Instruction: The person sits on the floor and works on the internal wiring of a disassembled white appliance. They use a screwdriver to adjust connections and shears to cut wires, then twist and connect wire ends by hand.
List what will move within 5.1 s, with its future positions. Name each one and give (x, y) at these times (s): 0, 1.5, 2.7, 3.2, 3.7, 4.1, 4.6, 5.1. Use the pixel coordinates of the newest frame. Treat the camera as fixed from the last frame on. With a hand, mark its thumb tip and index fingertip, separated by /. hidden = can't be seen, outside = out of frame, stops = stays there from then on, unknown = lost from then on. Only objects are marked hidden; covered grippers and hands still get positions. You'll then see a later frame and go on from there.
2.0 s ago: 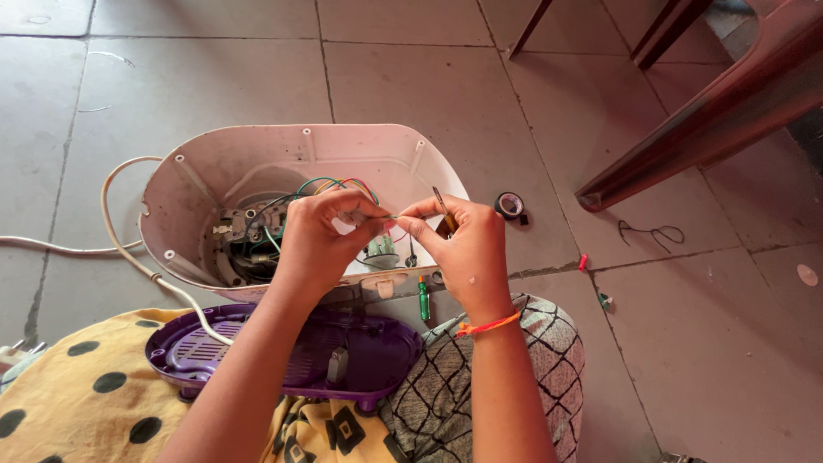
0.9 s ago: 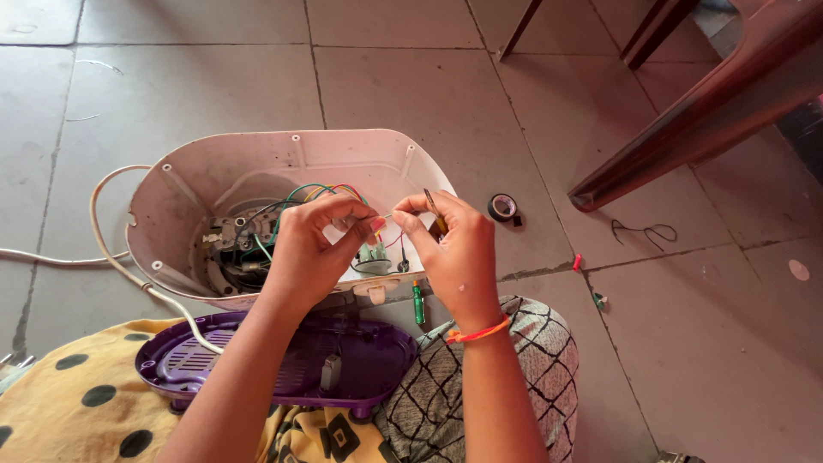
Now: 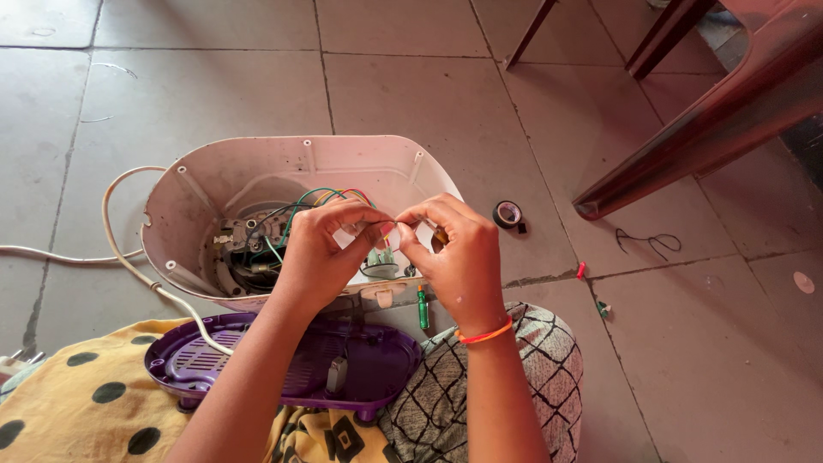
yellow-handled screwdriver: (440, 237) hidden (530, 285) (482, 284) stops
steel scissors: (441, 285) (441, 285) (441, 285) (441, 285) (447, 284) (532, 166) hidden hidden
left hand: (384, 229)/(387, 221) (378, 223)/(384, 215) (371, 217)/(375, 207) (371, 218)/(375, 207) (389, 223)/(388, 215) (393, 222)/(392, 216) (385, 211)/(387, 207) (376, 214)/(381, 210)
right hand: (401, 228)/(405, 223) (399, 220)/(408, 216) (522, 228)/(515, 231) (480, 272)/(493, 262) (437, 238)/(445, 241) (544, 164)/(554, 175) (402, 206)/(404, 194) (401, 205)/(410, 200)

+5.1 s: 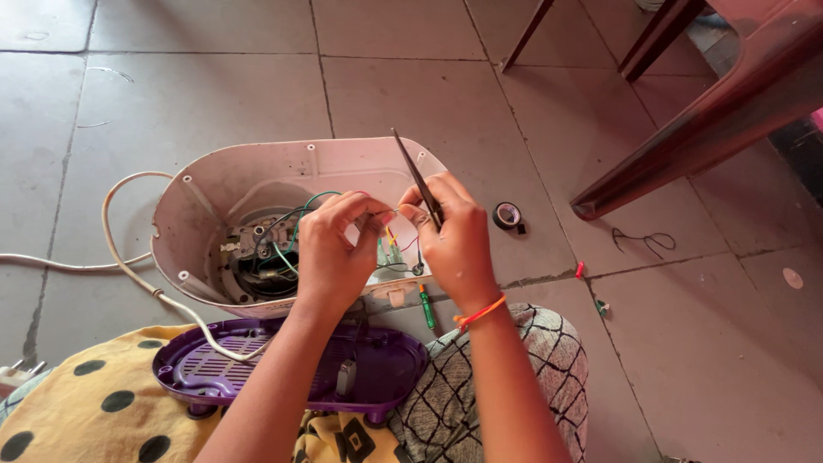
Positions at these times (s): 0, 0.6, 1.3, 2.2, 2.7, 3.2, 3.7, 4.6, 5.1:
steel scissors: (426, 192) (439, 188) (443, 185) (550, 192) (546, 215) (395, 205) (404, 223) (400, 216) (414, 231)
thin black appliance wire: (388, 211) (393, 217) (398, 219) (370, 208) (370, 209) (360, 195) (353, 194) (328, 186) (339, 190)
left hand: (379, 217)/(384, 213) (385, 220)/(386, 219) (390, 221)/(393, 219) (362, 213)/(364, 209) (366, 215)/(364, 211) (357, 199)/(362, 193) (348, 196)/(358, 194) (327, 186)/(337, 188) (334, 192)/(345, 193)
right hand: (404, 208)/(413, 203) (411, 210)/(419, 206) (418, 210)/(425, 204) (508, 184)/(505, 194) (539, 181)/(511, 182) (387, 223)/(376, 182) (432, 222)/(435, 208) (440, 248)/(438, 220) (434, 308)/(451, 267)

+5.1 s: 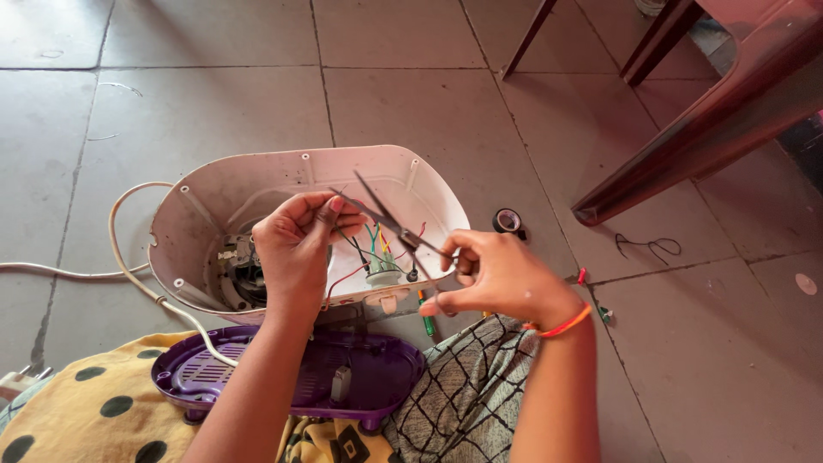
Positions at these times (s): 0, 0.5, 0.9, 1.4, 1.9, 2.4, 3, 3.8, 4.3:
steel scissors: (406, 238) (382, 229) (382, 226) (382, 229) (384, 229) (408, 224) (457, 158) (380, 204) (382, 220)
thin black appliance wire: (338, 198) (353, 208) (353, 208) (353, 209) (355, 210) (356, 207) (356, 206) (356, 204) (346, 208)
left hand: (332, 199)/(344, 200) (345, 212)/(357, 203) (348, 210)/(359, 201) (347, 211)/(358, 206) (351, 213)/(360, 206) (346, 210)/(356, 205) (346, 208)/(356, 201) (350, 212)/(351, 198) (342, 210)/(344, 204)
right hand: (432, 315)/(450, 273) (401, 299)/(425, 270) (408, 293)/(423, 272) (408, 293)/(417, 272) (410, 293)/(428, 276) (430, 286)/(440, 265) (449, 222)/(466, 207) (407, 268)/(416, 234) (411, 282)/(422, 248)

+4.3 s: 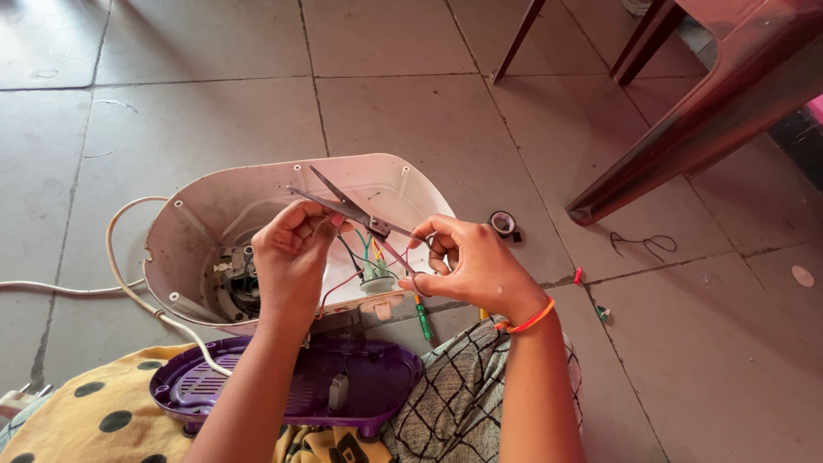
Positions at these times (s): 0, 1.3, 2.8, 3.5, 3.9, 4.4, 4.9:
steel scissors: (377, 226) (357, 228) (428, 162) (455, 179) (459, 182) (462, 184) (445, 219)
thin black appliance wire: (341, 216) (334, 219) (354, 220) (371, 227) stops
left hand: (337, 218)/(339, 212) (329, 218)/(332, 212) (343, 225)/(352, 214) (364, 235)/(371, 227) stops
right hand: (407, 288)/(417, 253) (369, 292)/(400, 262) (416, 239)/(425, 213) (387, 226)/(412, 206) (387, 230)/(411, 208) (387, 231)/(412, 210) (385, 230)/(413, 215)

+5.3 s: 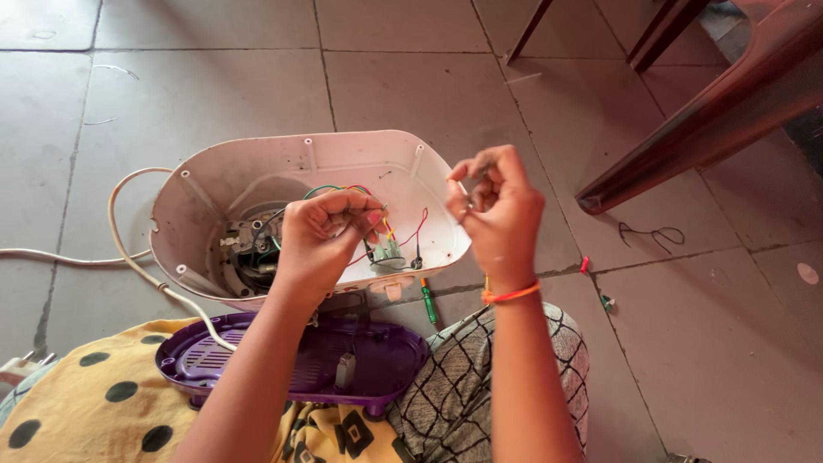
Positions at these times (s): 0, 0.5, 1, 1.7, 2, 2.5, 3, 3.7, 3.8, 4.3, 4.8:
steel scissors: (473, 180) (467, 170) (446, 176) (527, 166) (562, 171) (505, 230) (452, 285) stops
thin black appliance wire: (379, 213) (396, 218) (398, 221) (384, 214) (380, 213) (366, 203) (364, 208) (378, 210) (375, 208) (371, 197) (385, 212)
left hand: (374, 218)/(379, 212) (389, 224)/(394, 218) (390, 226)/(393, 220) (372, 219)/(378, 212) (369, 215)/(375, 208) (358, 209)/(358, 198) (362, 212)/(360, 199) (374, 215)/(374, 202) (372, 216)/(372, 203) (374, 194)/(388, 208) (388, 209)/(377, 211)
right hand: (448, 184)/(472, 175) (410, 221)/(441, 207) (412, 225)/(441, 211) (480, 185)/(495, 182) (495, 197)/(516, 193) (447, 277)/(455, 275) (518, 166)/(521, 167) (416, 177)/(414, 171) (414, 179)/(419, 172) (433, 201)/(444, 199) (390, 225)/(407, 213)

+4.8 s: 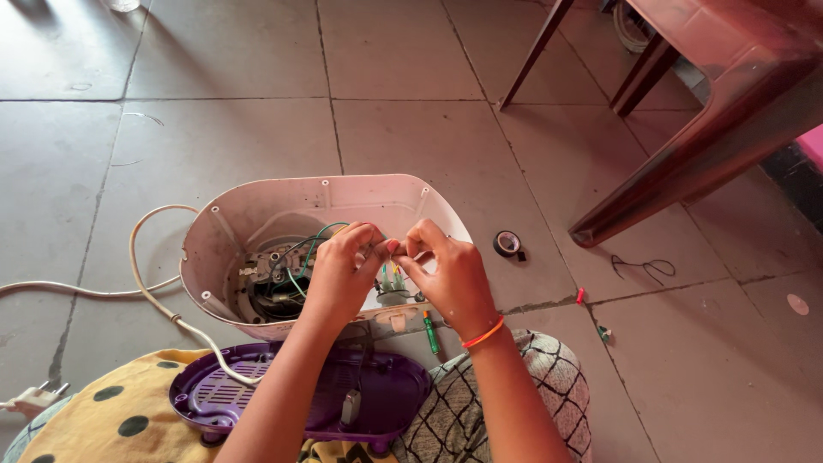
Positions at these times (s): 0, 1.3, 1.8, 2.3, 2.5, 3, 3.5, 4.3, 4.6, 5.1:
thin black appliance wire: (390, 244) (393, 241) (382, 244) (377, 241) (368, 233) (375, 244) (374, 246) (385, 249) (378, 244) (388, 251)
left hand: (393, 242)/(382, 243) (391, 238)/(382, 240) (377, 243)/(372, 239) (370, 241)/(368, 237) (361, 236)/(363, 232) (370, 249)/(361, 233) (371, 247)/(369, 240) (383, 252)/(380, 248) (370, 251)/(369, 246) (376, 253)/(383, 247)
right hand: (395, 257)/(411, 246) (404, 245)/(404, 239) (390, 250)/(393, 246) (409, 244)/(418, 243) (490, 210)/(493, 214) (422, 234)/(425, 234) (418, 232)/(413, 221) (395, 251)/(398, 246) (387, 248)/(390, 241) (404, 254)/(402, 249)

